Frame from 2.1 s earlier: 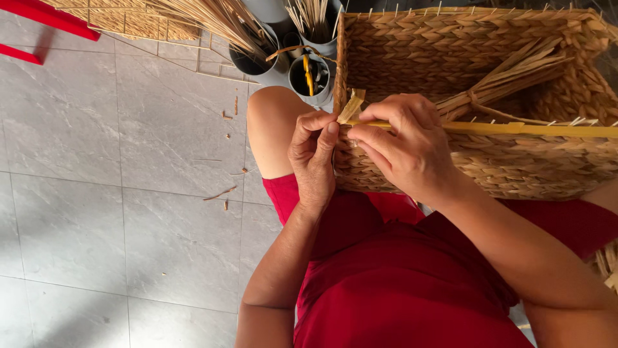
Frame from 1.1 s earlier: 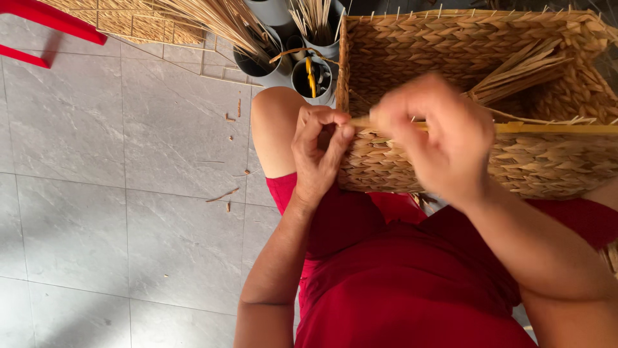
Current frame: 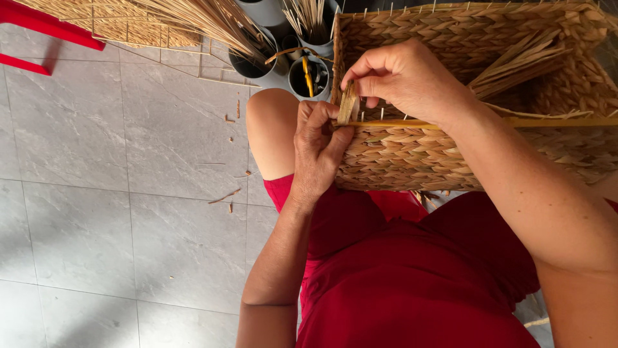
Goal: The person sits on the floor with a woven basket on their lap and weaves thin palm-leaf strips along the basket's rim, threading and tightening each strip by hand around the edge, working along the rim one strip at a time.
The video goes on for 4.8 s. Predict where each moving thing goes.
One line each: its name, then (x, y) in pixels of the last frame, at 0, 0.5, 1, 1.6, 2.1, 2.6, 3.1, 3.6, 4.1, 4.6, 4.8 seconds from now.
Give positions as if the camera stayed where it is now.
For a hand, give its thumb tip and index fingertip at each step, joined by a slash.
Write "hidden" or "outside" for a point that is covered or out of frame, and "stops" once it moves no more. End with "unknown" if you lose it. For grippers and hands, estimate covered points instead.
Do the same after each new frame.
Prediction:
short palm-leaf strip: (348, 104) (346, 107) (353, 104) (368, 139) (365, 98) (349, 99) (354, 107) (357, 114) (363, 108) (362, 115) (377, 124)
left hand: (350, 129)/(345, 118) (350, 132)/(337, 111) (345, 112)/(345, 117) (343, 118)/(348, 113) (358, 120)/(358, 114) (353, 118)/(354, 117) (365, 128)/(354, 118) (363, 132)/(353, 120) (349, 110)/(351, 115) (352, 109)/(351, 112) (355, 113)/(353, 104)
right hand: (354, 84)/(345, 83) (353, 98)/(349, 95) (367, 112)/(369, 94) (392, 173)/(398, 168) (383, 71)/(385, 57) (347, 86)/(344, 79) (364, 89)/(355, 81) (367, 106)/(362, 99) (380, 112)/(376, 95) (369, 137)/(375, 137) (396, 142)/(402, 141)

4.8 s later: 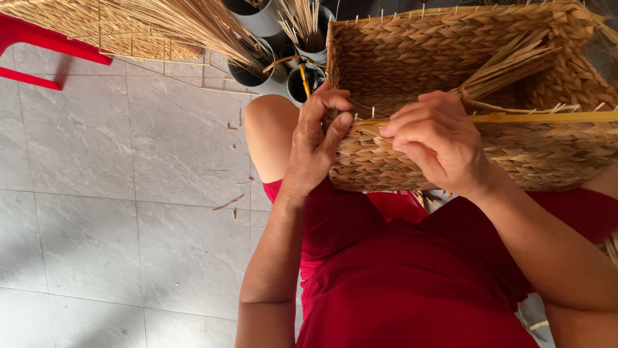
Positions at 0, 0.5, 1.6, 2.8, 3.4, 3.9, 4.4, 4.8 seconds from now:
short palm-leaf strip: (371, 127) (352, 123) (352, 119) (355, 125) (360, 121) (360, 124) (363, 128) (365, 112)
left hand: (349, 116)/(347, 108) (350, 128)/(358, 120) (361, 137)/(348, 127) (361, 136)/(342, 121) (355, 120)/(350, 120) (356, 117)/(349, 120) (351, 131)/(360, 122) (359, 119)/(358, 117)
right hand: (389, 143)/(394, 142) (358, 122)/(365, 130) (359, 107)/(349, 104) (363, 121)/(359, 115) (370, 123)/(369, 111) (366, 136)/(371, 132) (371, 125)/(380, 125) (378, 94)/(366, 96)

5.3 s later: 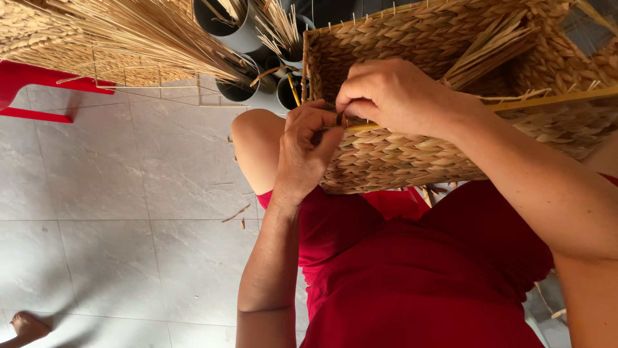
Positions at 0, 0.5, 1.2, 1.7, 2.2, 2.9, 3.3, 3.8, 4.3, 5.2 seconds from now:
rectangular woven basket: (456, 93) (454, 93) (455, 93) (456, 93) (453, 94) (454, 93) (457, 91) (460, 97) (452, 100) (440, 98)
short palm-leaf strip: (343, 120) (344, 127) (353, 126) (345, 130) (353, 129) (349, 133) (346, 132) (342, 130) (340, 135) hidden
left hand: (340, 129)/(338, 125) (351, 138)/(340, 129) (344, 126)/(343, 123) (353, 138)/(344, 125) (347, 135)/(347, 123) (344, 134)/(346, 124) (340, 134)/(347, 125) (349, 133)/(345, 126) (335, 137)/(332, 133) (341, 145)/(338, 139)
right hand: (347, 113)/(343, 107) (356, 126)/(355, 122) (371, 125)/(376, 131) (357, 127)/(360, 121) (363, 127)/(362, 121) (359, 137)/(358, 134) (355, 136)/(355, 139) (350, 121)/(351, 113) (340, 144)/(345, 129) (450, 28)/(443, 20)

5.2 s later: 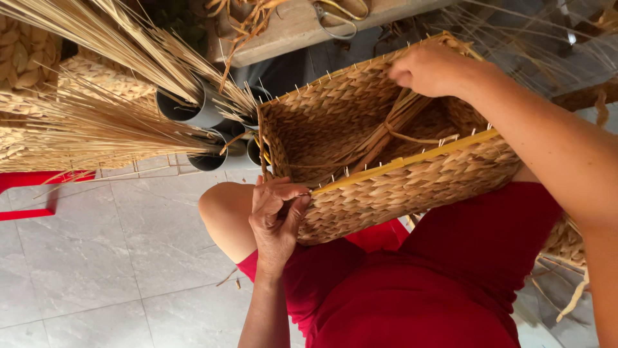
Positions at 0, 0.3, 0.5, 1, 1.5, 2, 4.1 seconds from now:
rectangular woven basket: (388, 137) (387, 136) (388, 137) (398, 142) (404, 160) stops
tied bundle of palm strips: (391, 124) (390, 124) (388, 125) (405, 79) (426, 70) (397, 67) (371, 84)
left hand: (308, 196)/(304, 191) (310, 195)/(305, 192) (307, 196)/(303, 191) (301, 182)/(289, 169) (410, 117)/(407, 71) (395, 124)/(393, 89) (369, 95)/(366, 36)
right hand: (380, 80)/(374, 74) (412, 90)/(412, 95) (395, 90)/(398, 86) (489, 30)/(490, 28) (509, 102)/(501, 90) (474, 61)/(494, 24) unknown

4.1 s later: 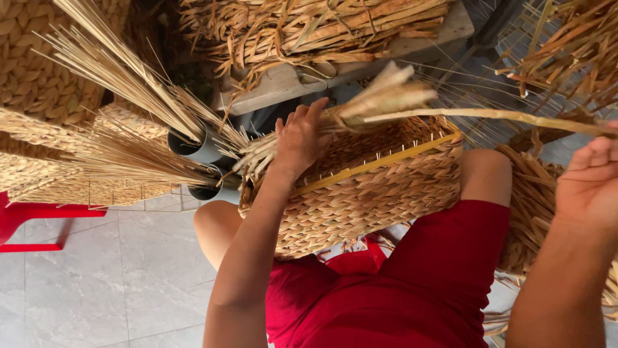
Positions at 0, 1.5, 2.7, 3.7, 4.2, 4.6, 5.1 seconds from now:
rectangular woven basket: (352, 179) (337, 162) (334, 166) (341, 166) stops
tied bundle of palm strips: (333, 121) (278, 149) stops
long palm-leaf strip: hidden (344, 193) (368, 176) (309, 138) (279, 134) (293, 130) (274, 132)
left hand: (336, 131)/(328, 86) (274, 203)/(271, 193) (292, 199)/(288, 192) (296, 200)/(290, 196) (291, 193)/(289, 194) (291, 192)/(290, 192) (295, 201)/(288, 197)

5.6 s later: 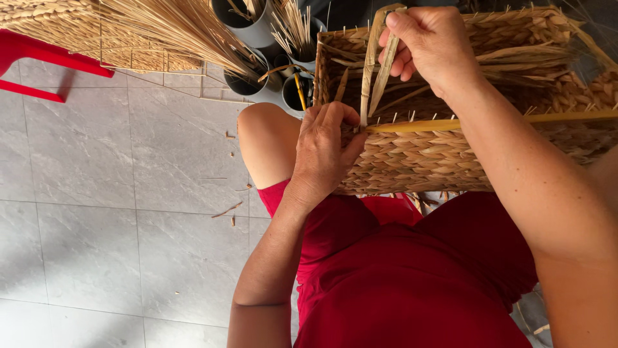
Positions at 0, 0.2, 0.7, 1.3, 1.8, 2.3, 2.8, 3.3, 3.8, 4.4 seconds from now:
long palm-leaf strip: (375, 34) (370, 44) (358, 57) (362, 73) (372, 212) (391, 218) (419, 225) (385, 43) (392, 48) (371, 74)
left hand: (361, 138)/(350, 123) (363, 136)/(349, 122) (359, 127)/(352, 122) (354, 119)/(351, 118) (358, 117)/(353, 118) (359, 116)/(351, 115) (357, 132)/(367, 122) (367, 129)/(360, 118) (366, 131)/(360, 121) (363, 135)/(352, 117)
right hand: (379, 5)/(371, 35) (369, 24)/(362, 47) (372, 76)/(374, 75) (364, 132)/(375, 123) (399, 269)/(400, 270) (377, 182)/(373, 178) (396, 210)/(396, 201) unknown

